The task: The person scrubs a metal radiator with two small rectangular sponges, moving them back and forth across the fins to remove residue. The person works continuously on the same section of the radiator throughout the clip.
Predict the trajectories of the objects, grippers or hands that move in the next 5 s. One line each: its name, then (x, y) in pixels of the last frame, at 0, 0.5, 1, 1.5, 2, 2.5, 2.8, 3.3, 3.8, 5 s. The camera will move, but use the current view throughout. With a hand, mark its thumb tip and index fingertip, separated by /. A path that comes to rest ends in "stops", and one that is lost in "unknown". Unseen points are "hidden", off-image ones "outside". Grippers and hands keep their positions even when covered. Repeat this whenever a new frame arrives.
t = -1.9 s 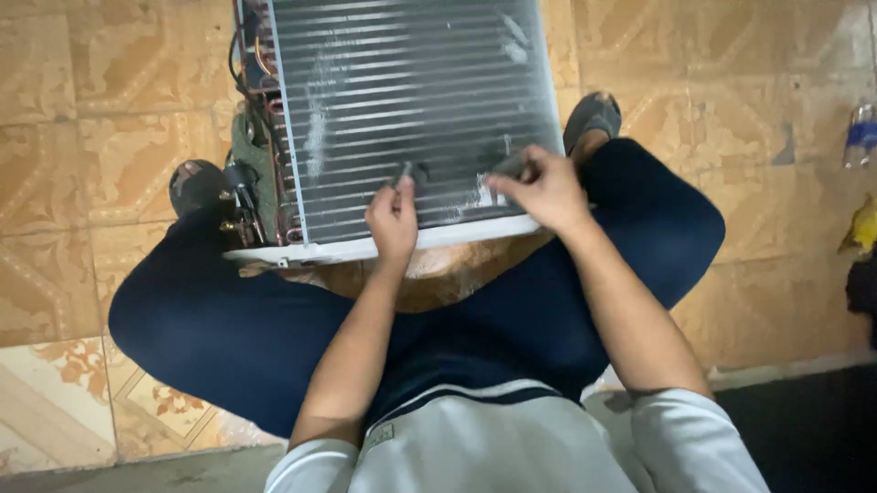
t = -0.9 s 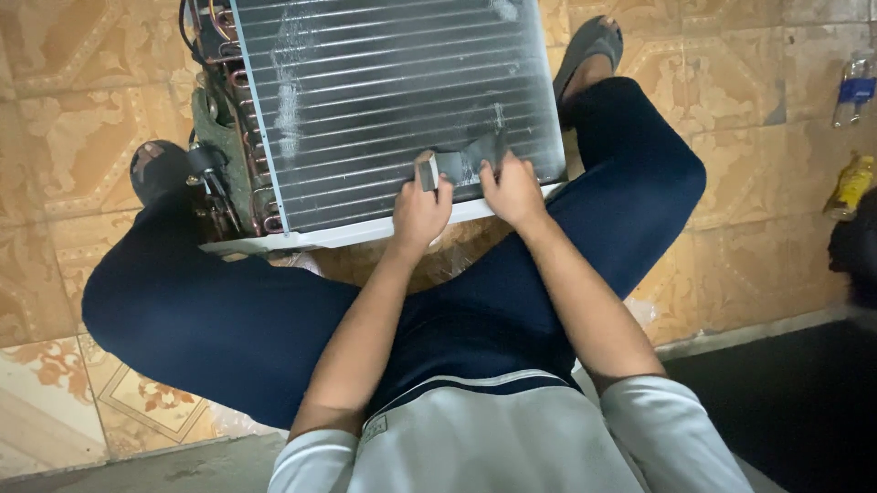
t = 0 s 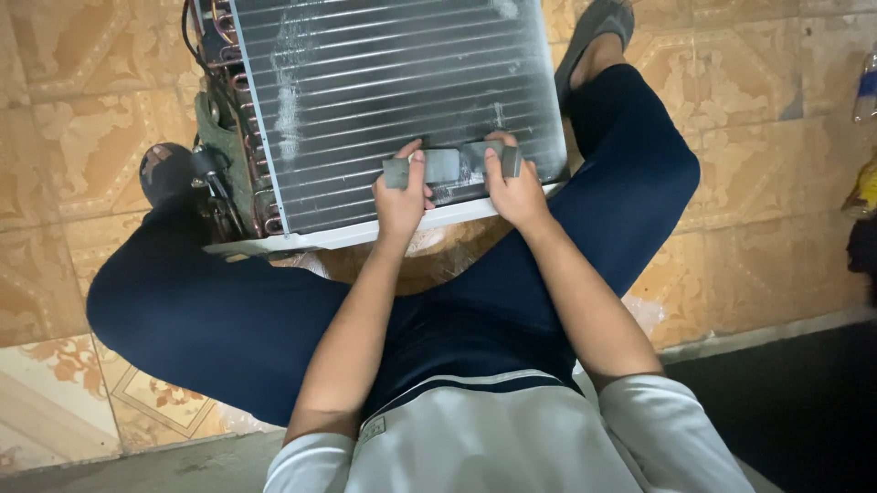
grey scrubbing pad with white band and blue mark: (421, 168) (430, 154) (413, 155) (423, 158) (429, 153) (425, 148) (423, 148) (422, 150) (430, 154) (431, 170)
plain grey rectangular scrubbing pad: (495, 159) (496, 159) (494, 155) (495, 152) (496, 152) (509, 142) (510, 142) (509, 148) (505, 152) (502, 164)
left hand: (420, 155)/(425, 146) (427, 160)/(430, 163) (419, 153)/(417, 136) (434, 167)/(418, 152) (424, 153)/(431, 172) (413, 151)/(423, 167) (410, 150)/(420, 166) (410, 147)/(421, 164) (428, 156)/(426, 161) (439, 173)/(444, 190)
right hand: (489, 152)/(484, 141) (488, 154)/(488, 138) (484, 148)/(485, 136) (486, 148)/(491, 134) (494, 151)/(494, 139) (490, 138)/(500, 143) (498, 133)/(505, 130) (513, 137)/(515, 130) (497, 146)/(496, 140) (486, 156)/(478, 152)

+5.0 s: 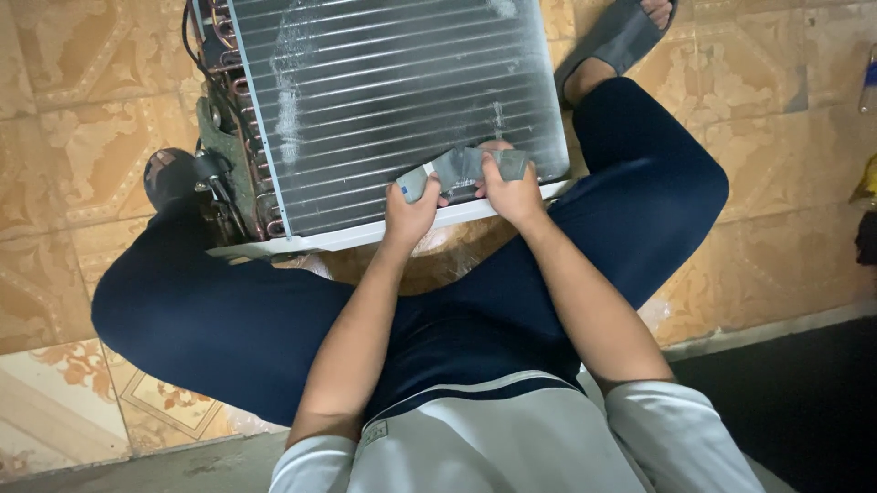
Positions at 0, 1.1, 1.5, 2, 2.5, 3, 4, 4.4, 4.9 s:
left hand: (438, 175)/(444, 192) (439, 179)/(434, 190) (448, 174)/(449, 183) (435, 171)/(436, 176) (435, 181)/(432, 177) (437, 184)/(433, 177) (442, 177)/(443, 171) (438, 175)/(433, 166) (434, 175)/(427, 168)
right hand: (485, 157)/(477, 153) (475, 166)/(475, 168) (476, 166)/(470, 169) (479, 151)/(476, 159) (477, 169)/(471, 177) (478, 173)/(472, 185) (481, 166)/(477, 169) stops

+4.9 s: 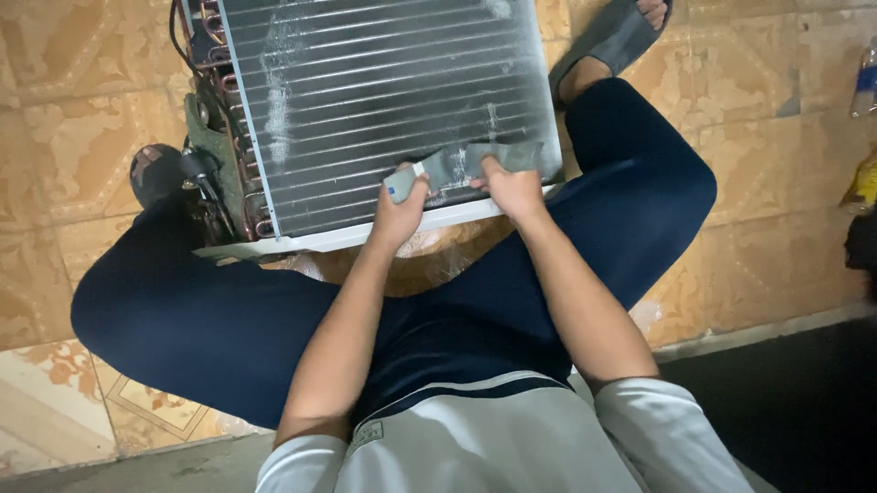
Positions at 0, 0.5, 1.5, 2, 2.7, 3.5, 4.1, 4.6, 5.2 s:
left hand: (430, 176)/(422, 168) (431, 184)/(432, 184) (434, 185)/(435, 185) (434, 186)/(437, 186) (437, 184)/(440, 184) (433, 179)/(429, 173) (428, 173)/(432, 177) stops
right hand: (481, 162)/(473, 172) (474, 175)/(468, 188) (472, 171)/(467, 187) (473, 172)/(467, 189) (474, 171)/(467, 181) (471, 164)/(463, 172) (476, 159)/(471, 173) (474, 158)/(467, 181) (470, 160)/(466, 181)

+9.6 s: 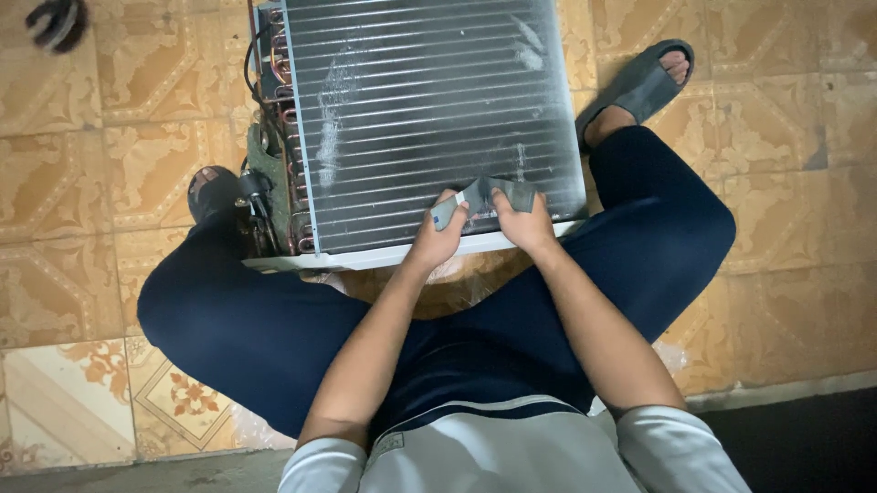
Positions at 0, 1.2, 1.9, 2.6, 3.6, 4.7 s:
right hand: (503, 193)/(498, 205) (502, 192)/(498, 204) (505, 193)/(499, 203) (502, 194)/(496, 206) (507, 185)/(506, 189) (501, 189)/(497, 196)

